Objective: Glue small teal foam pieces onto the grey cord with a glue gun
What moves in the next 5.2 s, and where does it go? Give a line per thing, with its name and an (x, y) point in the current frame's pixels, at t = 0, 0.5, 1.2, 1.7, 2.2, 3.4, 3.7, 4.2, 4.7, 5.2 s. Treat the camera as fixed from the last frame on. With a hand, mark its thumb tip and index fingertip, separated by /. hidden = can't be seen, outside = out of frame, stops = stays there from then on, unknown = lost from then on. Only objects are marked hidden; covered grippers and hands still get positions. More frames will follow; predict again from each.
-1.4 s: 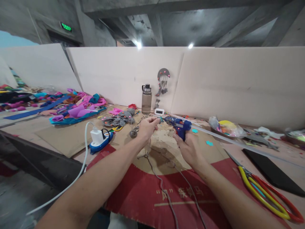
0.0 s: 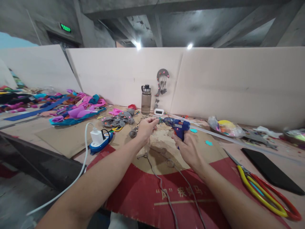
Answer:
blue glue gun: (179, 127) (187, 130) (192, 137) (192, 137) (192, 137) (192, 137) (192, 137) (192, 137) (187, 136) (184, 135)
small teal foam piece: (160, 120) (160, 120) (166, 124) (168, 124) (168, 125) (169, 129) (169, 128) (168, 130) (162, 124) (159, 121)
grey cord: (156, 176) (156, 176) (158, 175) (172, 175) stops
left hand: (160, 119)/(159, 123) (159, 119)/(158, 121) (164, 123)/(166, 123) (166, 123)/(166, 124) (167, 125)/(167, 126) (169, 128)/(166, 131) (168, 126)/(166, 130) (168, 129)/(167, 131) (163, 124)/(160, 125) (159, 121)/(157, 122)
right hand: (174, 133)/(174, 137) (180, 135)/(182, 137) (163, 128)/(169, 124) (172, 123)/(172, 126) (171, 124)/(170, 125) (171, 127)/(173, 130) (171, 126)/(175, 131) (171, 128)/(172, 131) (177, 125)/(176, 126) (184, 141)/(190, 143)

